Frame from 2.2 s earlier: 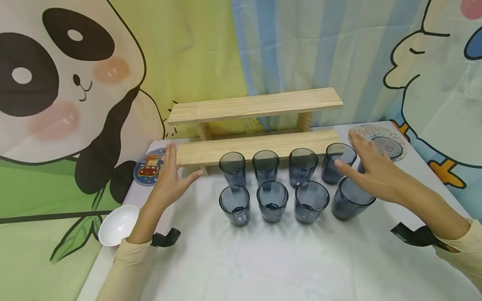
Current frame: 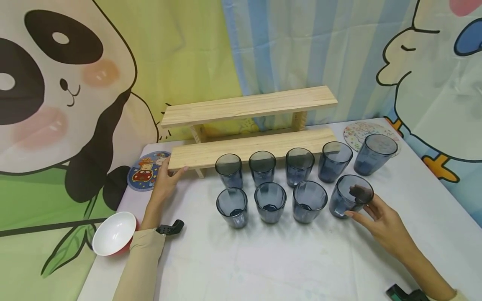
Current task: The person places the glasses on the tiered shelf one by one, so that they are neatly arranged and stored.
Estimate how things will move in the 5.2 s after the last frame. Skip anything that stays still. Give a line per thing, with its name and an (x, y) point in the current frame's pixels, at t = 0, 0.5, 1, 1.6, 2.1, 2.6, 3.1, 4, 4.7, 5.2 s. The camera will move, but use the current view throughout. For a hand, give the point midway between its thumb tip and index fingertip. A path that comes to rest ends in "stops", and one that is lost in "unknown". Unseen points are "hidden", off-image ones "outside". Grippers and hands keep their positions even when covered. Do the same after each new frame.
blue translucent glass: (350, 196) (351, 193) (363, 170) (358, 108) (340, 78) (331, 71) (323, 74) stops
right hand: (349, 201) (351, 197) (362, 175) (357, 113) (339, 79) (330, 70) (321, 74) (323, 69) (348, 107) (318, 188)

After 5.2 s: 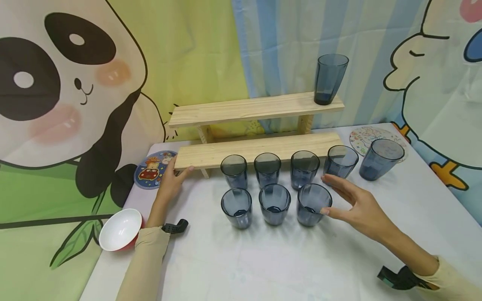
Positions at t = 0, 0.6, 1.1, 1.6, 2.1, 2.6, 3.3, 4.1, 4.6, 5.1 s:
blue translucent glass: (313, 205) (313, 205) (313, 204) (314, 205) (320, 189) (324, 135) (305, 88) (296, 82) stops
right hand: (323, 191) (311, 203) (310, 204) (311, 203) (318, 187) (320, 136) (303, 87) (291, 80) (292, 75) (299, 79)

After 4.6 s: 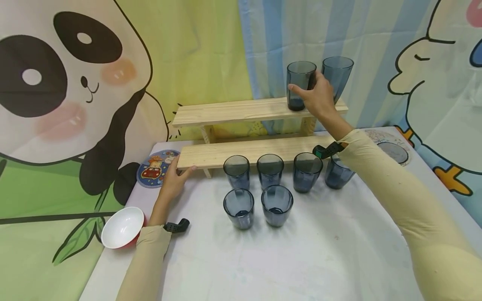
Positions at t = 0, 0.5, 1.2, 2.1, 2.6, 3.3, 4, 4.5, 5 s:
blue translucent glass: (277, 206) (277, 206) (277, 206) (277, 206) (277, 205) (277, 205) (285, 176) (280, 128) (272, 98)
right hand: (296, 77) (303, 81) (309, 135) (278, 207) (275, 208) (275, 207) (283, 180) (277, 129) (269, 98)

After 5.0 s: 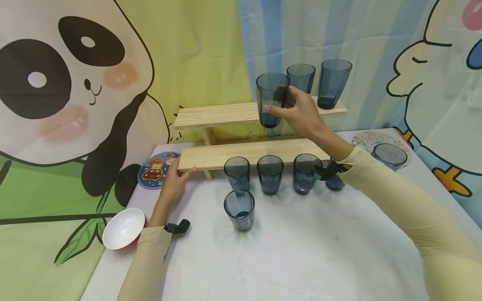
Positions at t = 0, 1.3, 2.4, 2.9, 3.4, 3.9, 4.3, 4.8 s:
blue translucent glass: (271, 100) (263, 91) stops
right hand: (269, 100) (261, 87) (266, 106) (252, 192) (237, 210) (236, 212) (236, 212) (233, 206)

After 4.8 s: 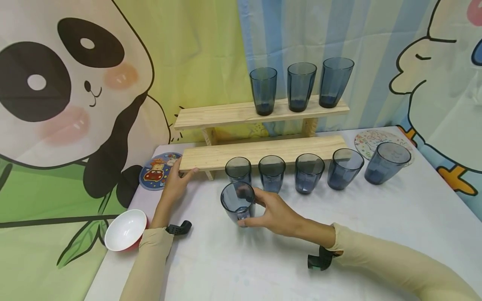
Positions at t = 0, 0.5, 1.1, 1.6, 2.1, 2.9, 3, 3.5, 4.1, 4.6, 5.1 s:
blue translucent glass: (239, 204) (225, 157) (225, 108) (226, 97) stops
blue translucent glass: (387, 163) (387, 163) (387, 163) (387, 163) (387, 163) (387, 163) (387, 163) (387, 163) (389, 163) (388, 163) (390, 126)
right hand: (234, 207) (221, 162) (220, 111) (223, 91) (223, 89) (265, 114) (287, 110) (395, 131) (385, 162) (384, 163) (385, 125)

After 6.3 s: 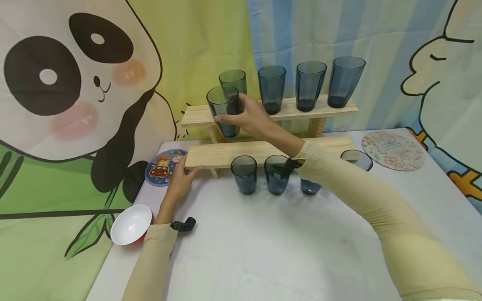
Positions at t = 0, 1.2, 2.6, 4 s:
blue translucent glass: (225, 111) (200, 96) stops
blue translucent glass: (355, 161) (355, 161) (355, 161) (357, 148)
right hand: (220, 111) (196, 87) (351, 140) (356, 148)

